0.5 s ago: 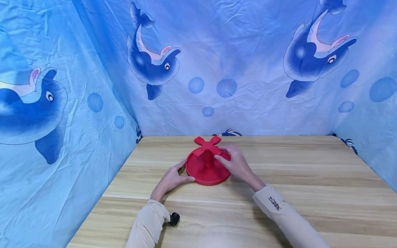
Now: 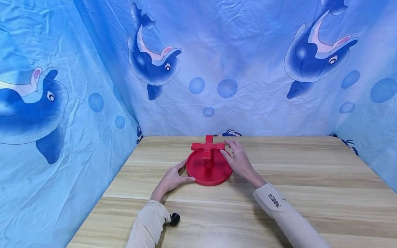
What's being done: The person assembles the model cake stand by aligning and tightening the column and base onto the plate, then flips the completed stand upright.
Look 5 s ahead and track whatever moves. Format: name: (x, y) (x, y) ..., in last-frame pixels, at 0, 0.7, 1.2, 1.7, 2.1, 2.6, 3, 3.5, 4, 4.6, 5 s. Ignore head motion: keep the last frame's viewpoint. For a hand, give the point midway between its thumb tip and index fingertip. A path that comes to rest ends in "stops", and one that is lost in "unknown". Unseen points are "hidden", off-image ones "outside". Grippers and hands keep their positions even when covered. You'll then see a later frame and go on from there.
right hand: (219, 148) (215, 154) (219, 149) (217, 152) (216, 154) (220, 149) (218, 148) (217, 151) (215, 153) stops

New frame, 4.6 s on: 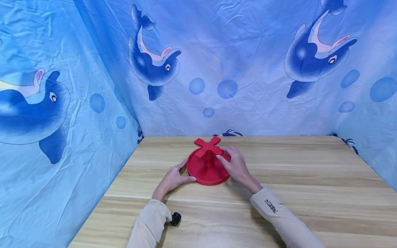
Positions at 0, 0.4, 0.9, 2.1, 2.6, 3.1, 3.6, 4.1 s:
red cross-shaped base with column: (208, 147) (208, 147) (208, 147) (212, 138) (224, 130) hidden hidden hidden
round red cake stand plate: (210, 167) (210, 167) (210, 167) (214, 161) (223, 150) (229, 154) (231, 153) (232, 154)
left hand: (188, 169) (188, 169) (187, 169) (192, 162) (200, 149) (202, 149) stops
right hand: (215, 154) (215, 154) (225, 155) (231, 160) (244, 149) (250, 151) (252, 150) (254, 152)

